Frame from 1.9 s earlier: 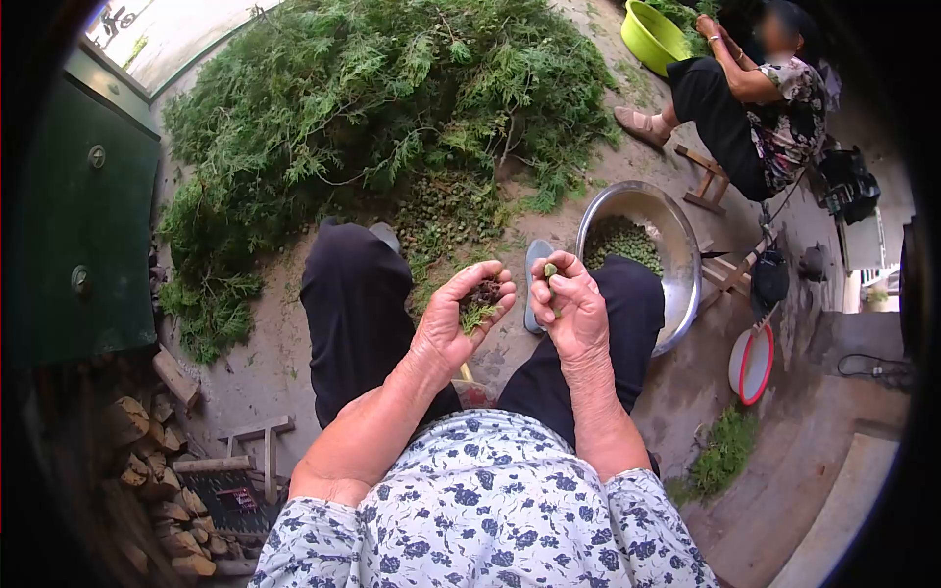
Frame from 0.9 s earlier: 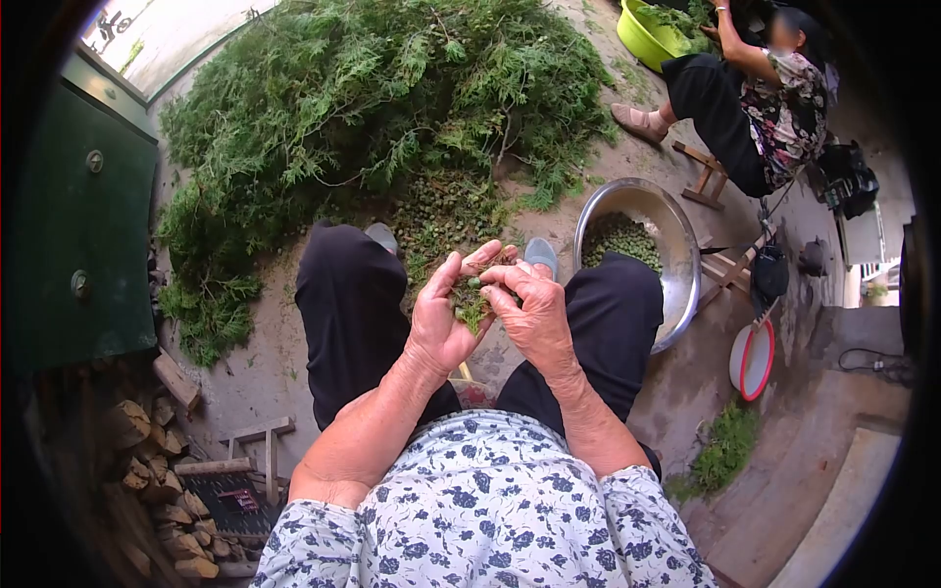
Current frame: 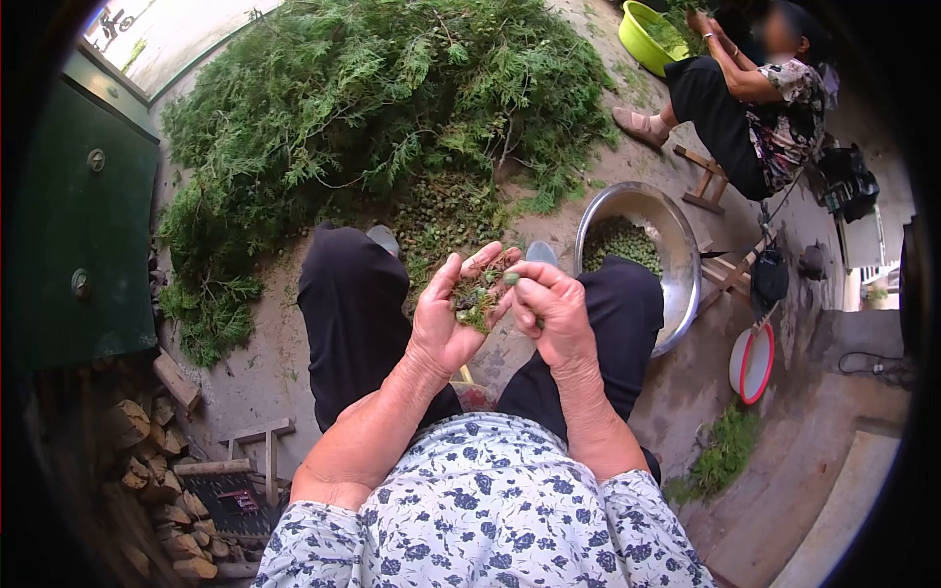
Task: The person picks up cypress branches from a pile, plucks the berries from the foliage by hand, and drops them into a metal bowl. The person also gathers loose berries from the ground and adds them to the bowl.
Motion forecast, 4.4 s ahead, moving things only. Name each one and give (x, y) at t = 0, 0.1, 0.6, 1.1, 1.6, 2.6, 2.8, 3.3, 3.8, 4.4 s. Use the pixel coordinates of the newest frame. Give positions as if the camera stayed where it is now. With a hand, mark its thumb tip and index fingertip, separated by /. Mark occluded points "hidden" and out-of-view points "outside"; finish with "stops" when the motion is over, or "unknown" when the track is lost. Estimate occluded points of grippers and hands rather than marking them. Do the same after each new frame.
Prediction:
handful of cypress scraps and berries: (476, 295) (477, 294) (475, 301) (475, 300) (474, 300) (469, 293) (470, 294) (466, 285) stops
handful of plucked green berries: (515, 281) (542, 291) hidden hidden hidden hidden hidden hidden hidden hidden
left hand: (454, 254)/(501, 246) (452, 252)/(499, 242) (455, 255)/(500, 246) (457, 254)/(503, 246) (457, 256)/(502, 246) (442, 248)/(496, 238) (445, 248)/(496, 239) (433, 244)/(484, 233) stops
right hand: (522, 283)/(510, 276) (545, 270)/(531, 264) (498, 286)/(501, 275) (502, 279)/(501, 265) (502, 278)/(500, 265) (485, 293)/(484, 281) (488, 292)/(487, 282) (496, 310)/(487, 309) (473, 313)/(475, 293) (491, 304)/(485, 296)

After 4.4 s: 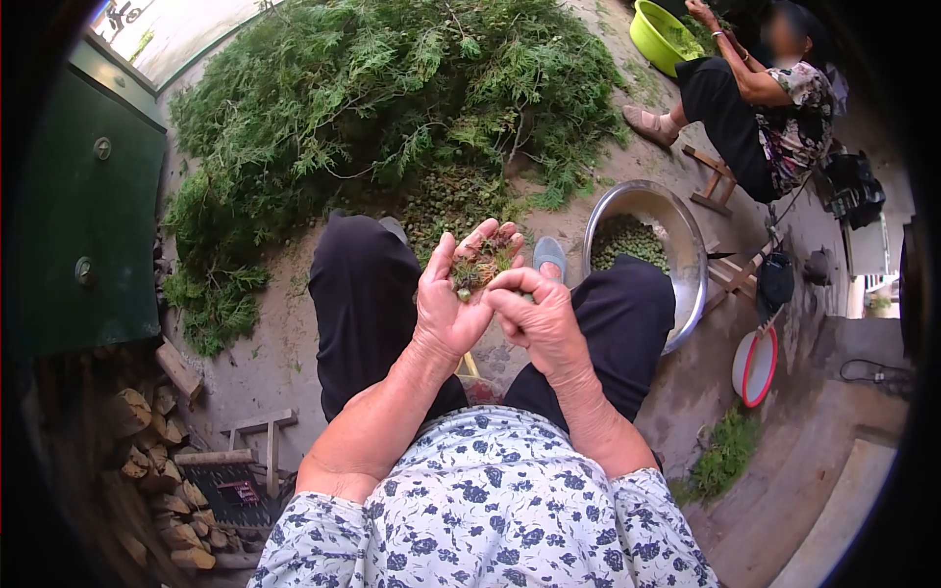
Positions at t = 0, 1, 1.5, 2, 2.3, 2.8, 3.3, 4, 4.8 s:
handful of cypress scraps and berries: (478, 270) (478, 296) (481, 323) hidden hidden hidden hidden hidden hidden
left hand: (447, 233)/(496, 222) (477, 255)/(490, 267) (486, 288)/(493, 299) outside (426, 6)/(426, 23) (382, 204)/(388, 205) (411, 361)/(408, 368) (429, 407)/(427, 414) (417, 291)/(418, 293)
right hand: (502, 296)/(497, 288) (727, 267)/(719, 262) (725, 270)/(719, 264) (689, 262)/(689, 254) (625, 249)/(624, 240) (496, 280)/(492, 281) (491, 312)/(488, 314) (495, 336)/(494, 338) (463, 278)/(462, 274)

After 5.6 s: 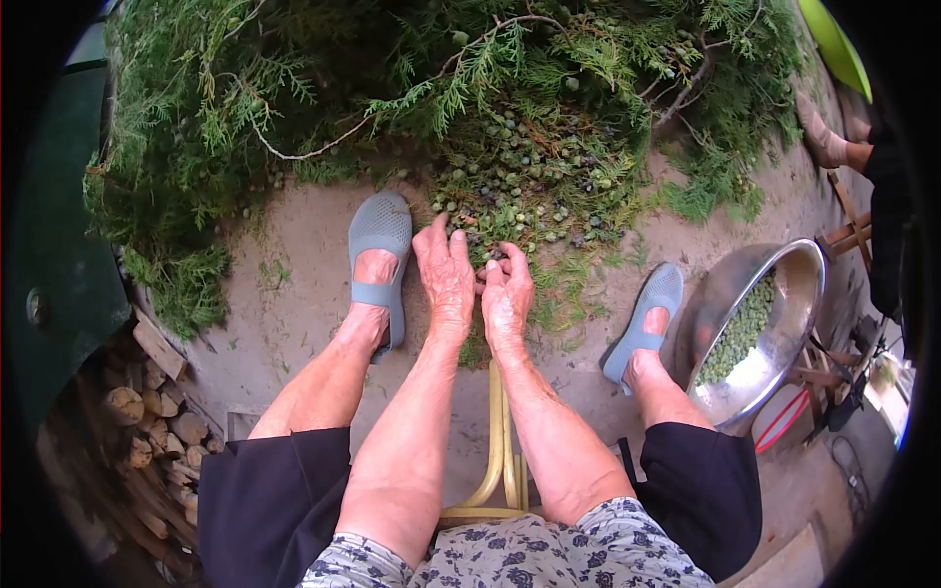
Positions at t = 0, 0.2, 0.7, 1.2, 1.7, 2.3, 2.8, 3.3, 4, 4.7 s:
bunch of cypress sprigs with green and dark berries: (470, 243) (473, 242) (488, 248) (765, 320) (818, 378) (855, 314) (837, 341) (834, 367) (829, 384) (833, 384)
left hand: (456, 238)/(440, 216) (474, 227)/(463, 214) (489, 214)/(500, 210) unknown
right hand: (489, 267)/(501, 246) (492, 249)/(502, 231) (530, 286)/(524, 246) unknown

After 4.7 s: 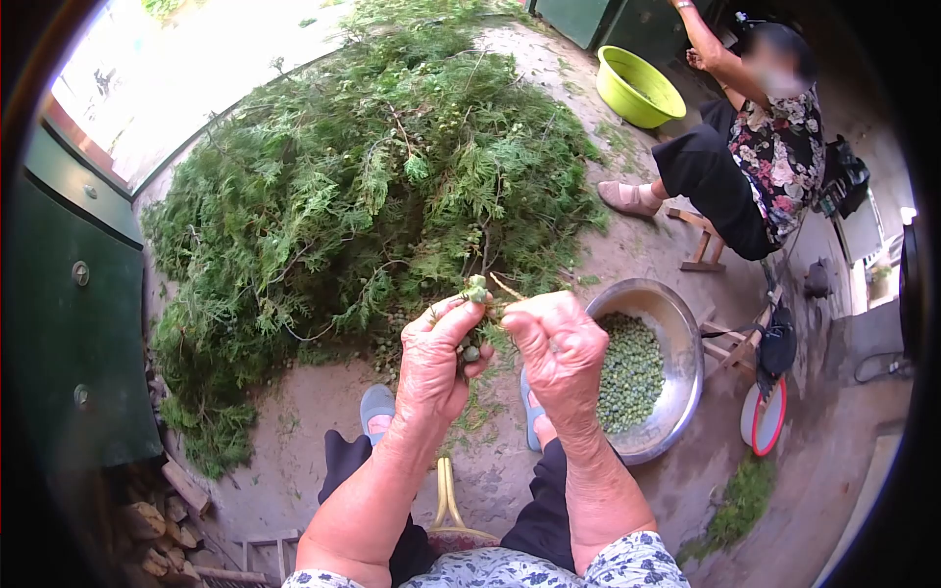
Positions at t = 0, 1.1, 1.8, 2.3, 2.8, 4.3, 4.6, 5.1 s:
bunch of cypress sprigs with green and dark berries: (475, 326) (501, 358) (484, 346) (484, 344) (485, 340) (465, 331) (456, 327) (453, 321)
handful of plucked green berries: hidden (548, 300) hidden hidden (539, 330) hidden (536, 322) (532, 325)
left hand: (473, 304)/(479, 300) (505, 333)/(515, 328) (479, 312)/(485, 307) (480, 311)/(483, 307) (476, 306)/(477, 308) (438, 287)/(483, 272) (428, 288)/(470, 267) (423, 287)/(466, 260)
right hand: (498, 331)/(506, 315) (564, 289)/(544, 280) (548, 301)/(537, 296) (518, 325)/(513, 313) (499, 337)/(505, 295) (498, 323)/(495, 300) (541, 299)/(527, 290) (530, 314)/(521, 296)

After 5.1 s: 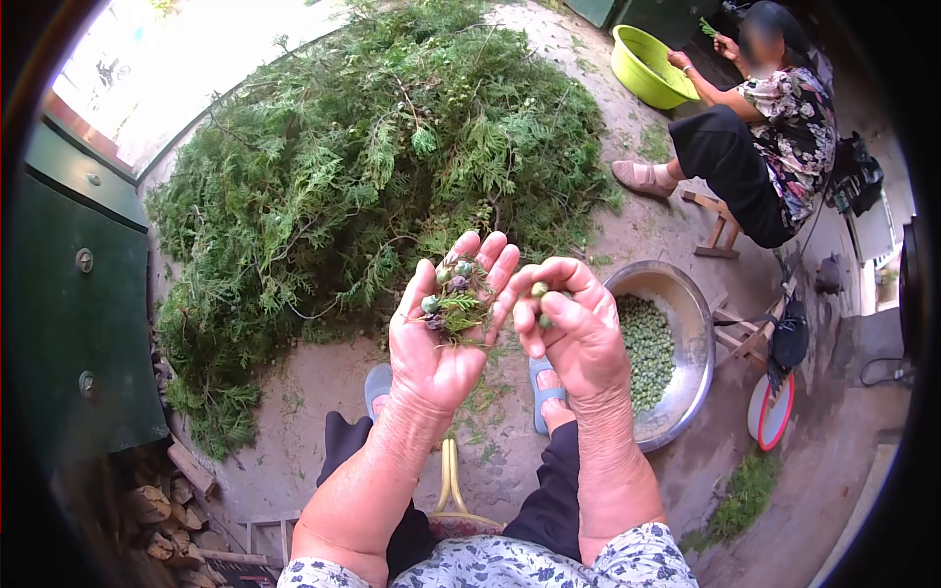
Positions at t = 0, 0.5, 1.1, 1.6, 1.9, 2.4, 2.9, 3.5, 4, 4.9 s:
bunch of cypress sprigs with green and dark berries: (457, 300) (468, 307) (471, 307) (468, 306) (469, 309) (483, 316) (479, 319) stops
handful of plucked green berries: (543, 306) (528, 319) (533, 319) (541, 309) (538, 293) (546, 311) (544, 307) (544, 302) (552, 300) (542, 306)
left hand: (426, 263)/(472, 234) (444, 265)/(490, 240) (444, 265)/(492, 242) (441, 263)/(486, 240) (442, 266)/(488, 243) (460, 270)/(507, 255) (456, 274)/(503, 257) (462, 277)/(503, 270) (449, 267)/(501, 265) (491, 296)/(496, 296)
right hand: (541, 294)/(532, 274) (493, 315)/(495, 293) (496, 317)/(495, 288) (502, 311)/(506, 289) (536, 295)/(533, 277) (513, 295)/(513, 277) (534, 289)/(527, 276) (508, 300)/(512, 285) (525, 296)/(516, 281) (513, 301)/(511, 294)

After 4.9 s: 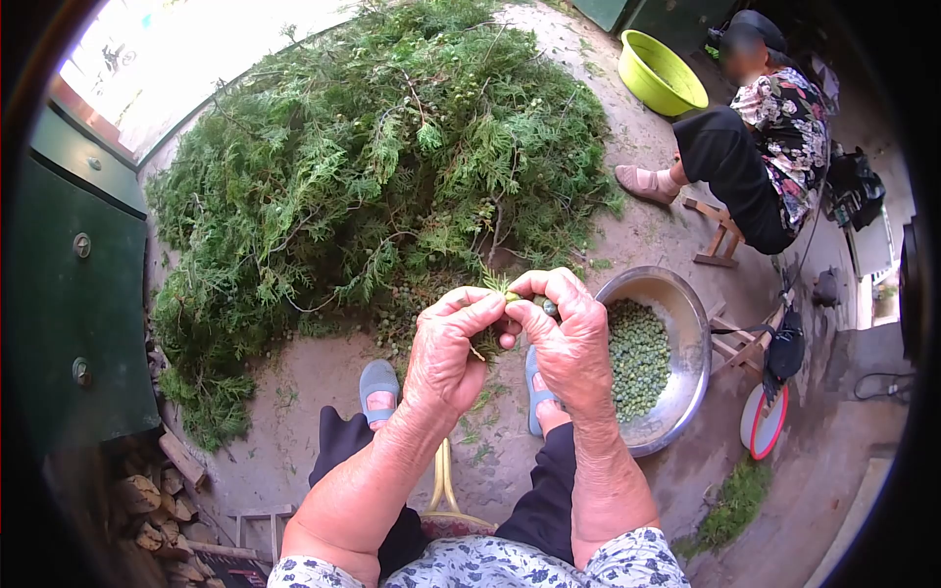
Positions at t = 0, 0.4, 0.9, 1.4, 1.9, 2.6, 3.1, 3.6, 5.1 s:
bunch of cypress sprigs with green and dark berries: (488, 323) (470, 314) (473, 309) (470, 300) (477, 302) (486, 305) (491, 304) (484, 304) (472, 318)
handful of plucked green berries: (547, 307) (568, 301) (553, 307) (551, 313) (534, 322) (555, 305) (561, 304) (539, 318) (530, 334)
left hand: (496, 296)/(501, 295) (474, 281)/(473, 267) (462, 272)/(477, 265) (432, 263)/(481, 254) unknown
right hand: (518, 301)/(517, 294) (574, 284)/(560, 260) (568, 278)/(552, 263) (503, 310)/(494, 292) (501, 304)/(502, 286) (518, 294)/(517, 291) (521, 294)/(520, 279) (507, 307)/(513, 287) (494, 313)/(492, 294)

